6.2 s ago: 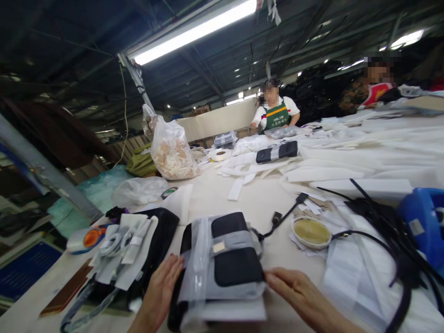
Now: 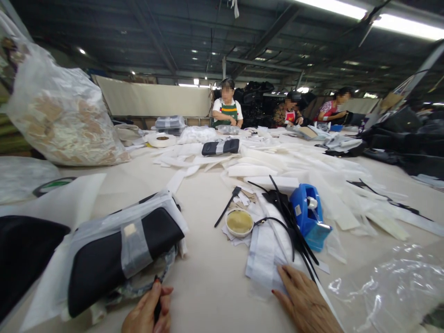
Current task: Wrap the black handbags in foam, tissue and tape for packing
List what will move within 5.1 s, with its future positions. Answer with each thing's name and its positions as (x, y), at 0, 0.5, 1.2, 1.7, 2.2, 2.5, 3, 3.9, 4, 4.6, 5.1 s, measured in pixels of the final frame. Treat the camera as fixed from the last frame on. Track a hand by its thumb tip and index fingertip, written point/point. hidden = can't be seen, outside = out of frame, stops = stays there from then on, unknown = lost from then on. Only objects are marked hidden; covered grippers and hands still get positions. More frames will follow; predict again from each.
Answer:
translucent white tissue sheet: (272, 261) (273, 256) (300, 268) (257, 298) outside outside outside outside outside outside outside
left hand: (165, 281)/(171, 290) (166, 280)/(171, 289) (166, 280)/(169, 290) (168, 291)/(178, 307) (175, 331)/(174, 320) outside/(169, 324) outside/(171, 317) outside outside outside outside
right hand: (280, 292)/(278, 270) (290, 277)/(279, 267) (302, 269)/(294, 268) unknown

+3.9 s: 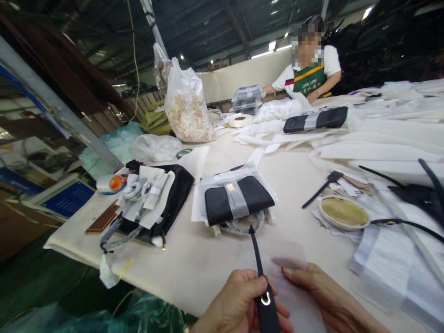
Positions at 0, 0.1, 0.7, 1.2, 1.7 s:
translucent white tissue sheet: (284, 285) (275, 281) (262, 287) (258, 282) (262, 282)
left hand: (269, 275)/(266, 284) (271, 277)/(267, 289) (239, 269)/(231, 274) (245, 274)/(245, 269) (255, 277)/(245, 264)
right hand: (282, 273)/(271, 268) (274, 271)/(267, 268) (265, 266)/(254, 261) (267, 260)/(261, 269) (265, 267)/(258, 269)

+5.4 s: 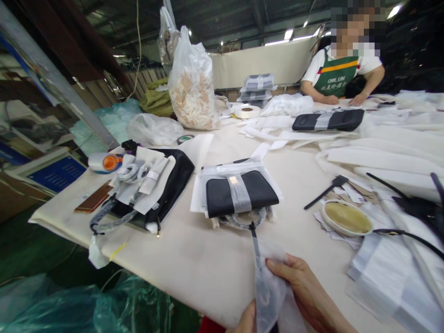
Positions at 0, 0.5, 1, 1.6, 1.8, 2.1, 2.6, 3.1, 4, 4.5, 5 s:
translucent white tissue sheet: (272, 291) (271, 274) (270, 260) (271, 274) (273, 273) (264, 271) (261, 266) (261, 268) (262, 272) (261, 265) (260, 285)

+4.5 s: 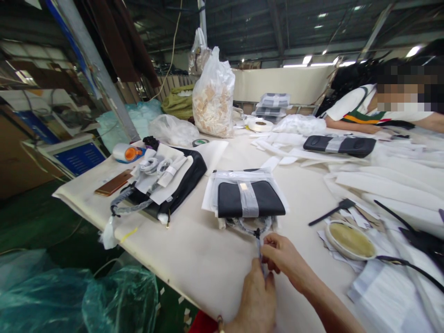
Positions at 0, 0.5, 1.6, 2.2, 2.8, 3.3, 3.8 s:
translucent white tissue sheet: (264, 270) (262, 287) (257, 287) (258, 290) (261, 289) (261, 291) (260, 314)
left hand: (274, 275)/(270, 268) (267, 260)/(269, 267) (253, 280)/(263, 291) (261, 284)/(265, 302) (268, 250)/(265, 257) (266, 247)/(266, 253) (263, 248)/(268, 255)
right hand: (264, 252)/(263, 250) (255, 244)/(264, 254) (256, 244)/(266, 254) (256, 244)/(265, 253) (255, 243)/(265, 254) (261, 242)/(266, 251) (260, 244)/(263, 247)

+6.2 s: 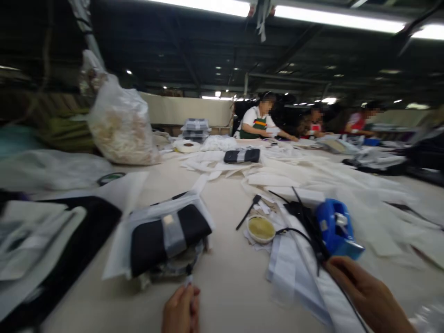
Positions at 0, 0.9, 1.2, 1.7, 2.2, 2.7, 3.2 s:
translucent white tissue sheet: (190, 282) (189, 285) (190, 286) (188, 292) outside outside outside
small piece of clear tape: hidden (184, 282) (184, 282) (187, 283) (196, 279) (191, 282) (189, 284)
left hand: (197, 277)/(197, 294) (196, 277)/(199, 298) (194, 287)/(198, 292) (193, 290)/(188, 277) (193, 282)/(192, 294) (194, 288)/(192, 288) (192, 286)/(194, 297)
right hand: (330, 272)/(329, 272) (189, 279)/(197, 284) (186, 280)/(198, 281) (187, 280)/(197, 281) (204, 277)/(200, 278) (193, 290)/(192, 282) (194, 278)/(198, 279)

